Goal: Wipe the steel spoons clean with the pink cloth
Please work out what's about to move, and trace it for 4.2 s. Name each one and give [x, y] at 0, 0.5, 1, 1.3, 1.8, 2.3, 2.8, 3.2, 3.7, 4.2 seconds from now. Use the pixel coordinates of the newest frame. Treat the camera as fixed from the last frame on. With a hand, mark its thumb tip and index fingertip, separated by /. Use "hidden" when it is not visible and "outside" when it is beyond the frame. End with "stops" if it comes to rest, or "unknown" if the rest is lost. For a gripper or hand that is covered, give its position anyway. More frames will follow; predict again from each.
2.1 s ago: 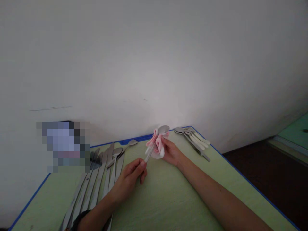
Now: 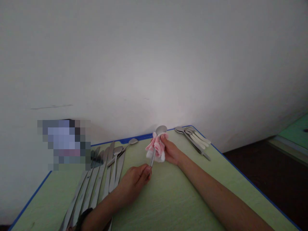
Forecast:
pink and white cloth: [157, 148] [157, 145] [157, 144] [157, 145] [156, 147] [154, 151] [153, 155] [154, 152] [153, 156] [153, 157]
round steel soup spoon: [155, 149] [154, 149] [154, 146] [153, 148] [154, 148] [153, 145] [152, 143] [153, 142] [152, 141] [150, 140]
left hand: [151, 167]/[147, 181] [152, 168]/[147, 178] [149, 165]/[148, 172] [149, 166]/[149, 167] [147, 167]/[148, 174] [146, 167]/[146, 173] [147, 168]/[145, 171] [149, 168]/[149, 172] stops
right hand: [161, 135]/[154, 141] [158, 135]/[156, 138] [158, 133]/[156, 138] [157, 134]/[156, 138] [156, 136]/[155, 141] [151, 144]/[149, 151] [148, 148]/[150, 153] [150, 144]/[151, 150] [147, 151]/[150, 156] [146, 153]/[149, 158]

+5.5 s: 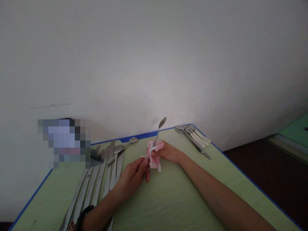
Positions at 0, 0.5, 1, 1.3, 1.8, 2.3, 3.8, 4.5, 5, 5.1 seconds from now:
pink and white cloth: [154, 155] [153, 156] [153, 156] [154, 151] [156, 146] [154, 147] [157, 142] [155, 139] [156, 140] [155, 142]
round steel soup spoon: [156, 139] [153, 139] [153, 139] [155, 140] [154, 146] [152, 149] [149, 148] [148, 145] [145, 143] [144, 144]
left hand: [148, 160]/[149, 174] [149, 162]/[147, 176] [148, 159]/[145, 172] [150, 161]/[146, 172] [151, 166]/[146, 178] [151, 165]/[149, 176] [149, 167]/[153, 163] [143, 157]/[147, 150] [140, 155]/[143, 146] [141, 156]/[144, 147]
right hand: [151, 156]/[150, 152] [150, 157]/[149, 156] [148, 159]/[147, 158] [153, 150]/[151, 150] [156, 137]/[154, 140] [153, 138]/[153, 142] [163, 128]/[157, 135] [159, 132]/[157, 132] [162, 130]/[158, 131] [159, 132]/[156, 133]

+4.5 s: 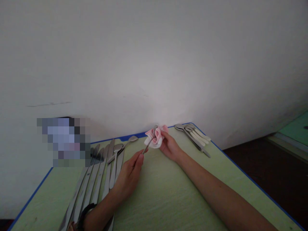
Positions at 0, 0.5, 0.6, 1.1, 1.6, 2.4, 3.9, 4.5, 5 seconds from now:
pink and white cloth: [154, 137] [156, 139] [155, 140] [152, 142] [154, 138] [155, 139] [149, 141] [154, 140] [161, 144]
round steel soup spoon: [148, 144] [145, 142] [144, 143] [147, 146] [149, 146] [141, 140] [147, 145] [151, 148] [154, 152]
left hand: [143, 155]/[147, 148] [139, 154]/[142, 144] [141, 154]/[143, 145] [144, 158]/[148, 150] [145, 161]/[147, 152] [139, 153]/[144, 151] [143, 155]/[148, 156] [147, 160]/[153, 162] [148, 162]/[152, 166]
right hand: [159, 130]/[157, 131] [161, 128]/[158, 129] [159, 130]/[156, 132] [152, 137]/[150, 137] [157, 131]/[154, 133] [157, 130]/[153, 132] [159, 136]/[160, 132] [163, 129]/[157, 130] [162, 131]/[156, 132]

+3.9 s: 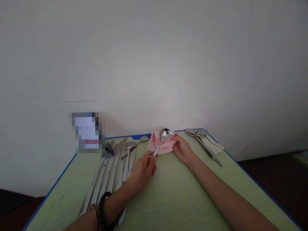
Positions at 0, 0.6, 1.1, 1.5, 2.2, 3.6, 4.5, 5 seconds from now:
pink and white cloth: [160, 142] [165, 142] [173, 146] [171, 147] [157, 155] [159, 157] stops
round steel soup spoon: [159, 146] [163, 149] [166, 153] [164, 155] [159, 145] [202, 137] stops
left hand: [156, 155]/[159, 157] [159, 160]/[163, 163] [160, 162]/[163, 167] [160, 162]/[163, 169] [157, 155]/[156, 165] [162, 164]/[163, 172] [161, 165]/[164, 169] [161, 166]/[165, 168]
right hand: [171, 139]/[171, 135] [175, 132]/[169, 132] [175, 134]/[169, 135] [172, 133]/[171, 137] [163, 143]/[160, 144] [202, 136]/[200, 137] [199, 140]/[199, 138] [199, 142]/[198, 139]

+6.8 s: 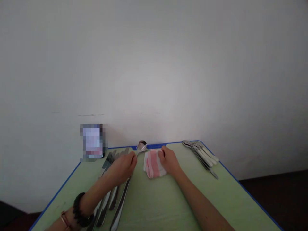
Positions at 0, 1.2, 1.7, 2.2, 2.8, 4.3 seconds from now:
pink and white cloth: [154, 164] [157, 153] [160, 148] [156, 146] [156, 149] [158, 150]
oval steel spoon: [135, 154] [147, 160] [148, 158] [149, 160] [149, 159] [150, 162]
left hand: [136, 158]/[135, 164] [147, 163]/[149, 160] [147, 162]/[150, 168] [148, 163]/[151, 168] [148, 162]/[150, 168] [146, 165]/[150, 172]
right hand: [160, 150]/[161, 155] [164, 144]/[165, 148] [169, 145]/[167, 144] [166, 142]/[159, 139] [163, 147]/[156, 145] [166, 140]/[157, 143]

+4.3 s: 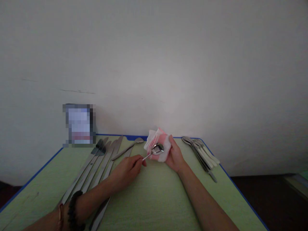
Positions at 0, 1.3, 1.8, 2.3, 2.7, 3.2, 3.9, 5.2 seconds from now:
oval steel spoon: [147, 157] [148, 157] [147, 150] [147, 157] [148, 156] [148, 157] [147, 156] [153, 155]
left hand: [142, 159]/[145, 166] [142, 158]/[145, 163] [141, 156]/[144, 153] [147, 173]/[151, 162] [144, 165]/[149, 157] [143, 169]/[151, 163] [145, 163]/[143, 161] [149, 169]/[155, 159]
right hand: [168, 134]/[156, 135] [163, 136]/[154, 140] [164, 135]/[155, 136] [167, 134]/[156, 134] [166, 134]/[155, 136] [165, 134]/[155, 136] [159, 141]/[157, 141] [160, 139]/[160, 138]

